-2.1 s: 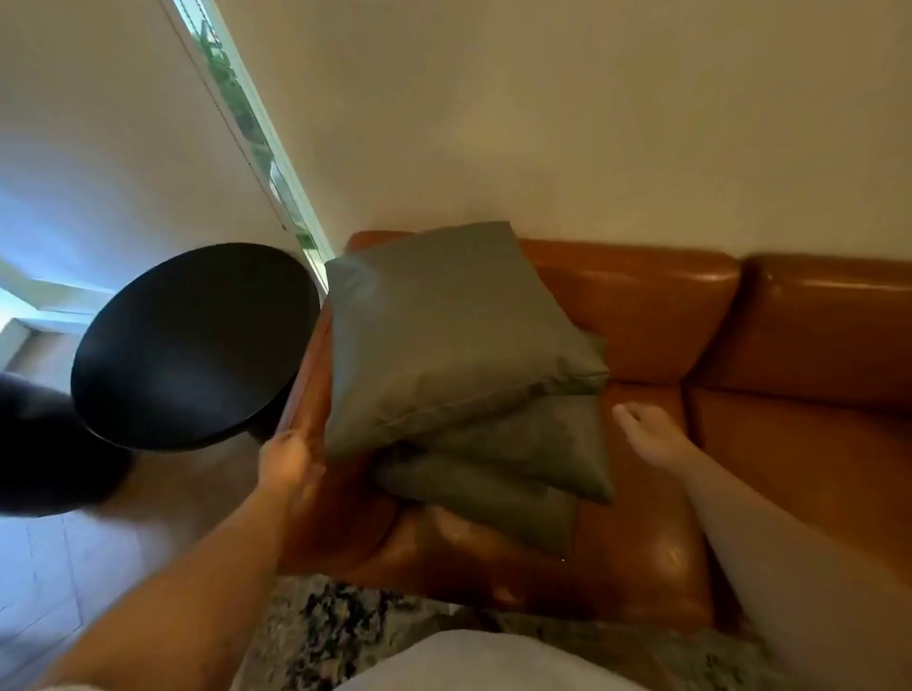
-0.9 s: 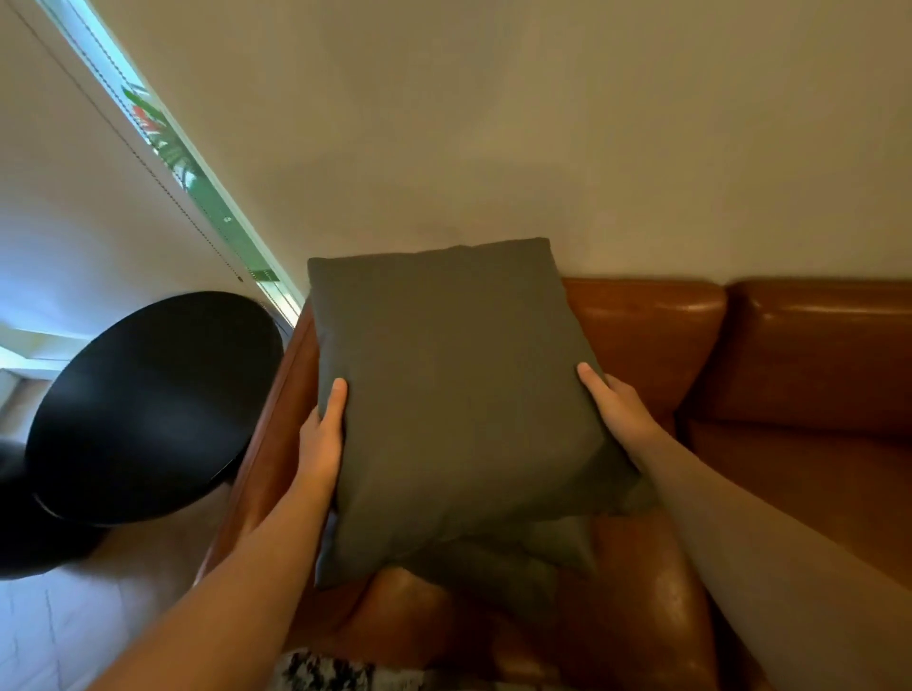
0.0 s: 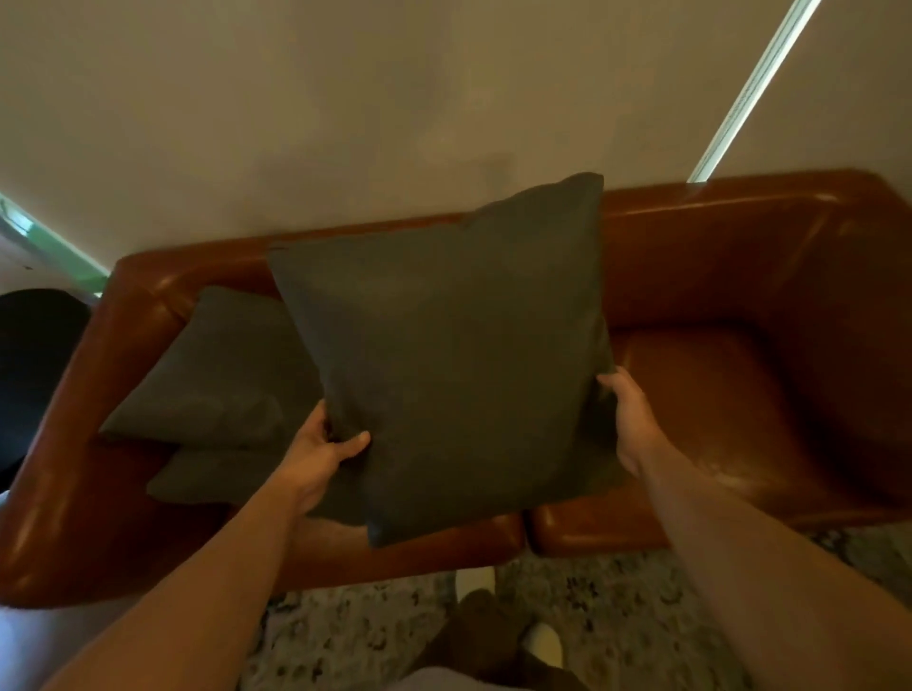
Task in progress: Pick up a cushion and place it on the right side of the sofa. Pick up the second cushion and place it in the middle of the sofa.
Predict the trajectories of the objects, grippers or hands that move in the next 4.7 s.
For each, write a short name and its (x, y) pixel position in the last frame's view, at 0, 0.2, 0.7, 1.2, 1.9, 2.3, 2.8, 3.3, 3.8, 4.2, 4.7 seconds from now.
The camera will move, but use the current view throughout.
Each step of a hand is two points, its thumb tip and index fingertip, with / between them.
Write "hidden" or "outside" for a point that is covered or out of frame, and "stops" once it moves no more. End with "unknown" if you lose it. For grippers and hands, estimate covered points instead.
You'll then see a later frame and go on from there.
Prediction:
dark green square cushion: (467, 363) (483, 356) (523, 330) (572, 299) (591, 299) (591, 316) stops
dark green square cushion: (235, 378) (235, 378) (235, 378) (235, 378) (235, 378) (235, 378) (235, 378) (235, 378) (242, 365) (246, 354) (345, 301)
left hand: (370, 442)/(358, 398) (383, 434)/(382, 385) (429, 312)/(447, 312) (503, 292)/(501, 300) (520, 290)/(517, 304) (524, 315)/(518, 324) (420, 361)/(426, 371) (190, 338)/(178, 343) (170, 352)/(162, 375) (182, 337)/(174, 359) (307, 287)/(301, 267)
right hand: (597, 371)/(586, 366) (616, 339)/(594, 344) (624, 309)/(605, 312) (655, 282)/(644, 285) (678, 289)/(667, 297) (670, 314)/(670, 317) (530, 339)/(533, 337) (363, 354)/(377, 356) (350, 355)/(372, 375) (355, 351)/(364, 371) (450, 374)/(427, 375)

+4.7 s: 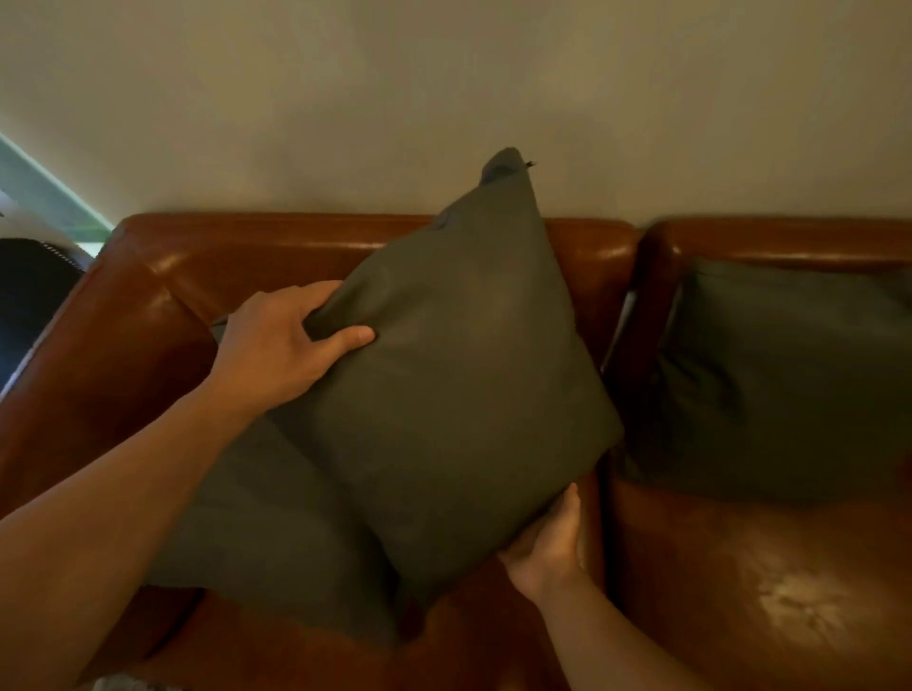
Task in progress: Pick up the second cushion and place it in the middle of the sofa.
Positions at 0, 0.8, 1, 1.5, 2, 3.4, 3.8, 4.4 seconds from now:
dark green square cushion: (453, 392) (548, 410) (546, 412) (579, 418) (591, 378) (535, 372) (548, 375) (553, 375)
left hand: (375, 329)/(369, 287) (534, 396)/(531, 325) (510, 379)/(481, 337) (425, 402)/(405, 369) (414, 454)/(439, 473) (433, 341)/(411, 331) (438, 317)/(429, 310) (488, 363)/(449, 338)
right hand: (568, 480)/(526, 468) (665, 453)/(660, 463) (642, 393)/(678, 366) (489, 390)/(495, 327) (632, 322)/(663, 260) (623, 413)/(658, 360) (637, 422)/(655, 375) (636, 429)/(630, 388)

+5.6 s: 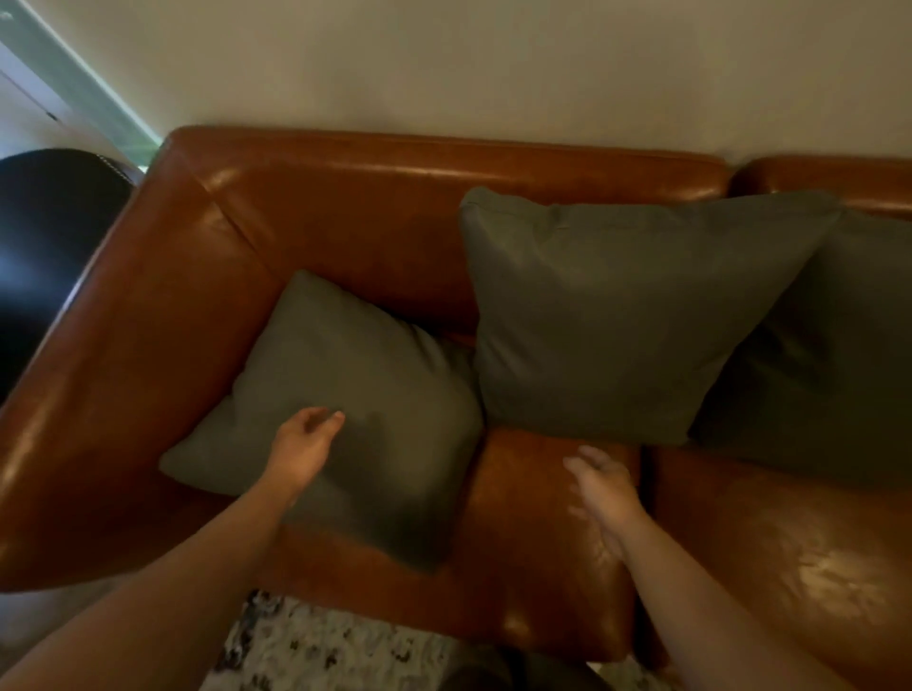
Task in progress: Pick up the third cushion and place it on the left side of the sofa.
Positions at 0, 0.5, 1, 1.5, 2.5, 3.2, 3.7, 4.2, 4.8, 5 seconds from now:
dark green square cushion: (356, 416) (356, 416) (331, 418) (317, 405) (280, 335) (270, 336) (320, 293) (340, 280) (347, 276) (349, 276)
left hand: (341, 419)/(334, 418) (252, 465)/(231, 463) (237, 384)/(224, 386) (264, 362)/(248, 354) (219, 343)/(233, 262) (111, 320)/(112, 324) (154, 188)/(183, 190) (204, 219)/(245, 225) (212, 186)/(246, 206) (228, 196)/(239, 214)
right hand: (568, 454)/(579, 443) (480, 502)/(486, 492) (441, 465)/(460, 475) (432, 435)/(449, 453) (344, 227)/(393, 226) (346, 229)/(387, 226) (414, 216)/(461, 221) (408, 255)/(464, 245) (407, 250)/(463, 243) (406, 245)/(470, 242)

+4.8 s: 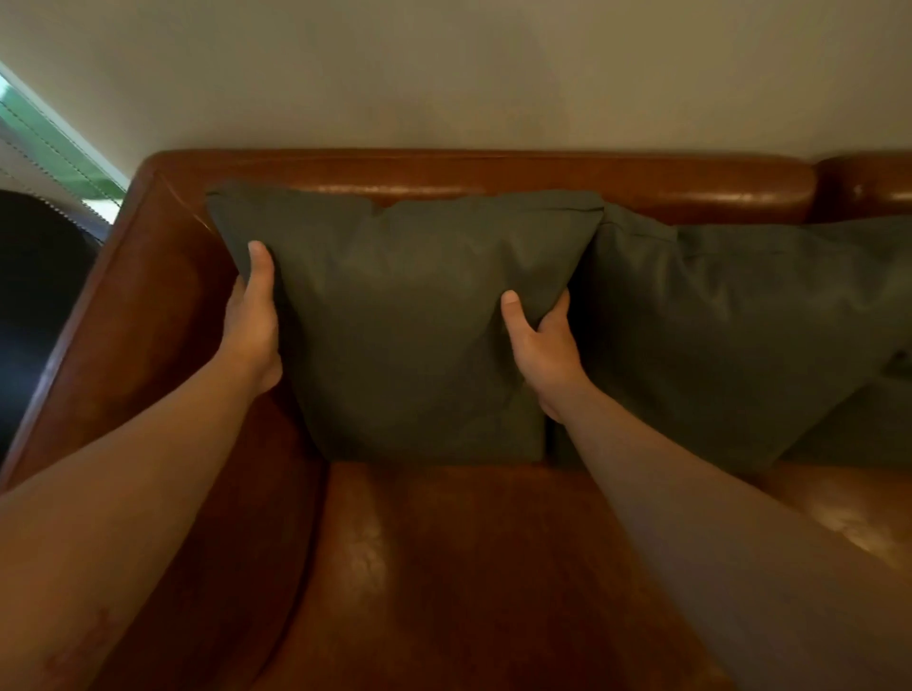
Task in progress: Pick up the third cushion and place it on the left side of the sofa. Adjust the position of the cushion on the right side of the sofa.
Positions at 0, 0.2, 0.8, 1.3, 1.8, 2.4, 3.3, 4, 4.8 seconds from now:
dark green square cushion: (862, 425) (862, 425) (862, 425) (862, 425) (862, 425) (862, 425) outside outside outside
left hand: (259, 232)/(273, 250) (269, 242)/(263, 261) (307, 311)/(285, 293) (304, 309)/(284, 301) (356, 345)/(319, 381) (829, 513)/(804, 501) outside/(844, 342) outside outside
right hand: (509, 290)/(558, 273) (507, 284)/(563, 271) (516, 345)/(544, 338) (507, 332)/(541, 332) (566, 380)/(573, 378) outside outside outside outside

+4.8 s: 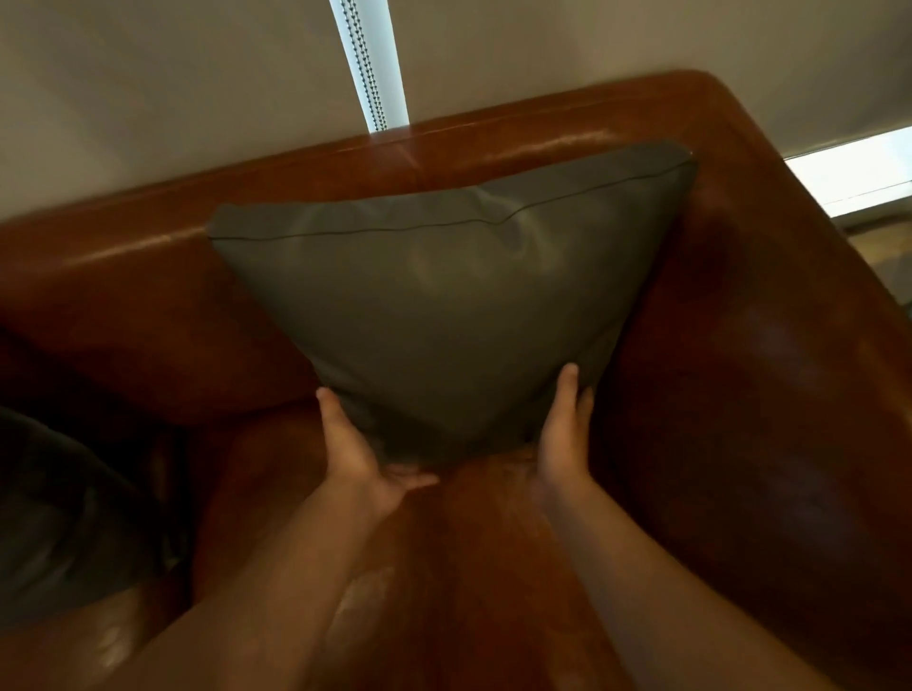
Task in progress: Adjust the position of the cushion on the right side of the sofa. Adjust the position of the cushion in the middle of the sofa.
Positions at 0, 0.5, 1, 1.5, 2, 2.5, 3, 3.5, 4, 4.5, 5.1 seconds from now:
dark green square cushion: (459, 306) (461, 298) (468, 295) (500, 307) stops
dark green square cushion: (57, 520) (57, 520) (57, 520) (57, 520) (57, 520) outside outside outside outside outside (20, 453)
left hand: (326, 382)/(378, 397) (346, 376)/(385, 396) (379, 323)/(412, 356) (333, 479)/(348, 463) (10, 668)/(39, 650) outside outside outside outside outside outside
right hand: (571, 367)/(591, 383) (556, 345)/(583, 363) (522, 294)/(576, 332) (456, 410)/(494, 400) (140, 600)/(192, 581) outside/(58, 492) outside/(23, 454) (71, 468)/(133, 435) (2, 505)/(94, 438) outside (69, 536)/(195, 498)

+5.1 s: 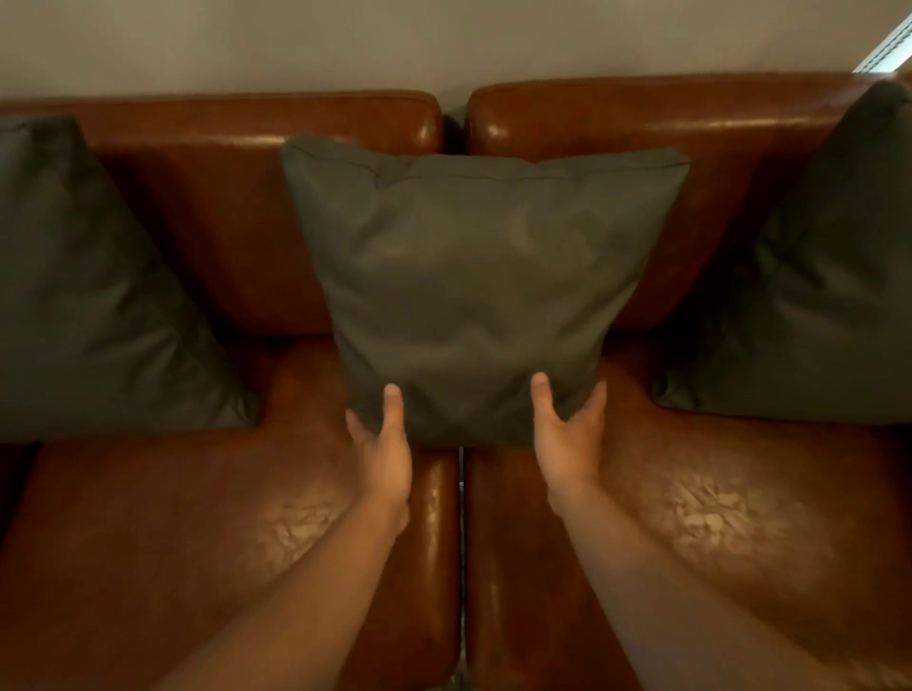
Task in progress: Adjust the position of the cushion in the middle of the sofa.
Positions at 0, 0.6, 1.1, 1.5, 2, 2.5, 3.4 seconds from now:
dark green square cushion: (473, 292) (473, 290) (470, 272) (473, 273) (475, 264) (475, 277) (476, 284)
left hand: (389, 379)/(352, 400) (339, 345)/(387, 366) (348, 306)/(383, 314) (335, 317)/(376, 321) (364, 299)/(404, 319) (355, 317)/(328, 315) (398, 356)/(361, 336)
right hand: (536, 373)/(602, 377) (596, 355)/(575, 376) (582, 311)/(573, 309) (611, 309)/(585, 328) (585, 299)/(555, 336) (604, 319)/(621, 324) (565, 342)/(606, 332)

